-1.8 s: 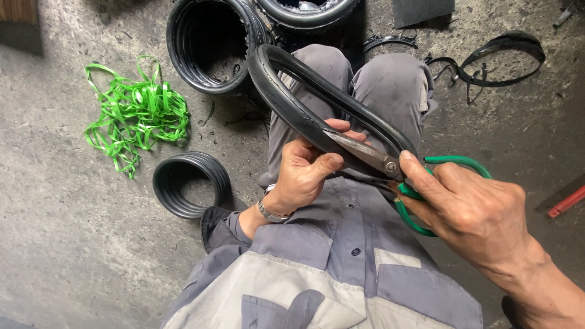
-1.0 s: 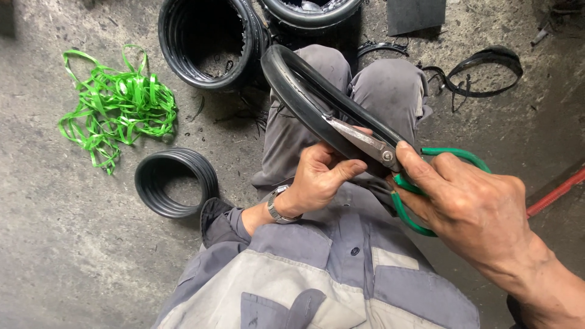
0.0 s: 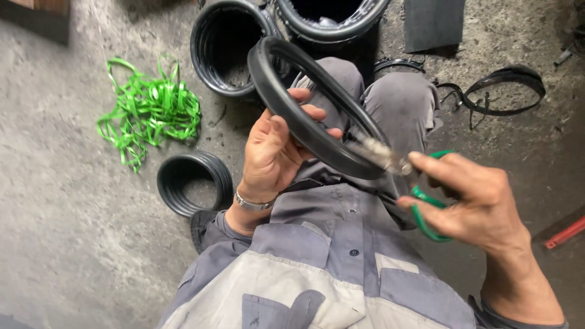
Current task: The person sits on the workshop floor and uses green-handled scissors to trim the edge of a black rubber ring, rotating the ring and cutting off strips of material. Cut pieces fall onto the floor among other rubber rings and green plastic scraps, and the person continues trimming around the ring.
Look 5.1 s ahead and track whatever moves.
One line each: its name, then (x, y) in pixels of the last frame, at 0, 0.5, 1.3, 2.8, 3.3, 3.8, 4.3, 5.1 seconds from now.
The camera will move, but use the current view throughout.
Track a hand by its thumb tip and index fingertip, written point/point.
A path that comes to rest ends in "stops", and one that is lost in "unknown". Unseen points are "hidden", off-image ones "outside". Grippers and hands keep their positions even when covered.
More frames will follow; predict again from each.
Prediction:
green-handled scissors: (400, 165) (395, 164) (394, 174) (387, 169) (386, 167) stops
smooth black rubber ring: (319, 108) (338, 118) (298, 98) (318, 94) (320, 96) (322, 99) (324, 100) (326, 107)
left hand: (273, 117)/(302, 93) (329, 149)/(342, 126) (277, 128)/(294, 97) (325, 147)/(336, 118) (336, 152)/(345, 122) (347, 158)/(357, 128) (359, 167)/(367, 138) (370, 175)/(377, 154)
right hand: (405, 201)/(415, 151) (391, 197)/(402, 151) (391, 198)/(405, 159) (391, 193)/(395, 158) (390, 195)/(393, 156) stops

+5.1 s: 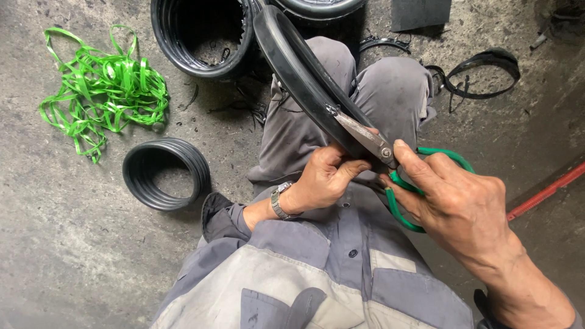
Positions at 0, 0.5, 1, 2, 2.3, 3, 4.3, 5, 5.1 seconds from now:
green-handled scissors: (388, 153) (386, 152) (373, 136) (400, 115) (409, 107) (374, 84) (328, 109) (206, 128) (202, 124)
smooth black rubber ring: (320, 91) (324, 94) (325, 107) (251, 100) (245, 97) (255, 100) (233, 132) (224, 185) (222, 176)
left hand: (366, 164)/(374, 142) (372, 167)/(380, 150) (376, 189)/(389, 172) (183, 132)/(213, 111) (165, 124)/(193, 111) (189, 114)/(208, 117) (173, 201)/(169, 155) (197, 207)/(195, 200) (202, 198)/(200, 193)
right hand: (388, 187)/(396, 145) (385, 187)/(395, 146) (373, 173)/(387, 125) (380, 133)/(398, 100) (390, 123)/(410, 95) (362, 97)/(371, 70) (328, 106)/(327, 92) (212, 155)/(205, 123) (207, 150)/(207, 118)

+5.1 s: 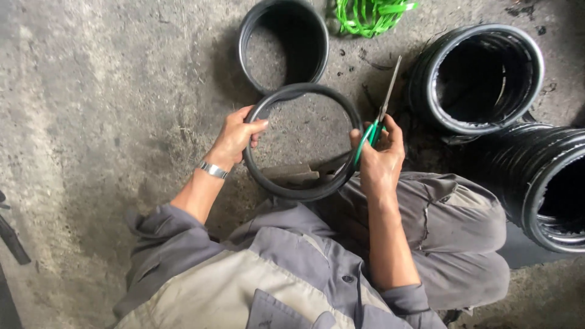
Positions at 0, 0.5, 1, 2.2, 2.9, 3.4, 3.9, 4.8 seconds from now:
green-handled scissors: (379, 120) (347, 56) (333, 41) outside outside outside outside outside
smooth black rubber ring: (303, 142) (290, 83) (288, 69) (319, 141) stops
grooved black rubber ring: (484, 79) (484, 79) (484, 79) (477, 112) (571, 265) outside outside outside
left hand: (266, 127)/(265, 116) (251, 75)/(245, 58) (248, 63)/(245, 58) (428, 108)/(409, 101) outside outside outside outside
right hand: (352, 136)/(383, 119) (329, 81)/(356, 59) (324, 62)/(343, 44) outside outside outside outside outside

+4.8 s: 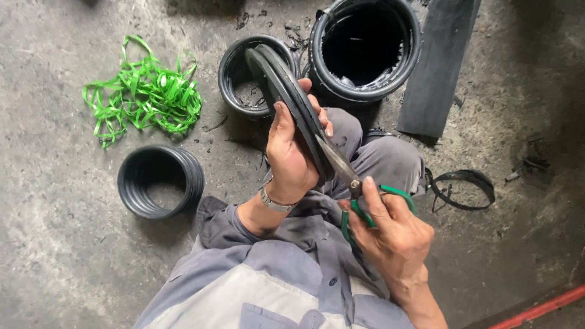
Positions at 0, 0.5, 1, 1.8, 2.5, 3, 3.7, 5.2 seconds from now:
green-handled scissors: (356, 186) (362, 186) (369, 186) (376, 184) (385, 184) (388, 193) (374, 192) (380, 187)
grooved black rubber ring: (291, 115) (299, 116) (307, 109) (311, 109) (323, 116) (333, 126) (314, 112) (316, 107)
left hand: (275, 105)/(306, 82) (289, 117)/(319, 93) (307, 123)/(332, 103) (328, 138)/(348, 118) (345, 163)/(361, 143) (355, 189)/(366, 176) (267, 77)/(319, 73) (300, 101)/(349, 104)
right hand: (347, 207)/(366, 177) (353, 206)/(372, 177) (361, 209)/(380, 178) (366, 206)/(386, 176) (377, 210)/(395, 178) (382, 217)/(399, 186) (366, 208)/(390, 183) (372, 210)/(390, 179)

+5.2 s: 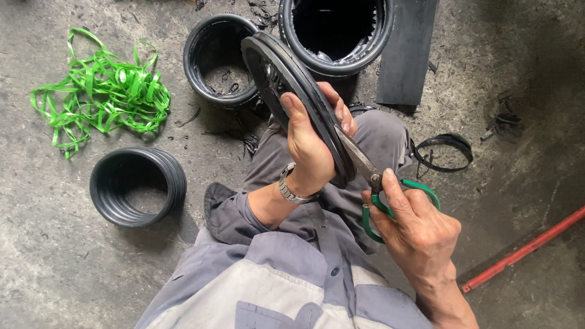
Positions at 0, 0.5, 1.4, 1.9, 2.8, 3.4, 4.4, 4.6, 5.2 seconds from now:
grooved black rubber ring: (298, 109) (305, 111) (313, 119) (314, 126) (302, 104) (302, 102) (312, 106) (312, 105) (318, 108)
left hand: (279, 99)/(333, 96) (294, 111)/(343, 109) (318, 136)/(361, 138) (278, 97)/(335, 88) (266, 82)/(317, 70) (275, 87)/(325, 78) (286, 95)/(337, 89) (285, 95)/(336, 87) (297, 101)/(344, 95)
right hand: (370, 203)/(386, 171) (374, 203)/(389, 170) (381, 202)/(396, 168) (377, 201)/(395, 168) (369, 200)/(388, 169) (372, 202)/(389, 169) (373, 199)/(394, 168) (371, 194)/(393, 164) (375, 202)/(399, 169)

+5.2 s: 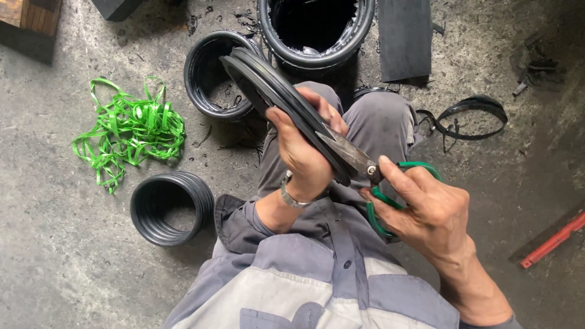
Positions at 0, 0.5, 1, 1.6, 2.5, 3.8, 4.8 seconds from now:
green-handled scissors: (373, 171) (379, 175) (380, 173) (381, 171) (389, 124) (366, 172) (371, 177)
grooved black rubber ring: (289, 115) (296, 118) (296, 119) (301, 125) (305, 131) (298, 136) (280, 120)
left hand: (265, 113)/(314, 96) (283, 126)/(330, 112) (292, 132)/(338, 118) (309, 143)/(350, 128) (303, 153)/(347, 151) (259, 117)/(306, 93) (238, 99)/(282, 75)
right hand: (367, 195)/(382, 158) (378, 200)/(390, 165) (382, 201)/(389, 164) (382, 200)/(390, 164) (379, 161)/(396, 120) (350, 197)/(368, 154) (369, 203)/(379, 168)

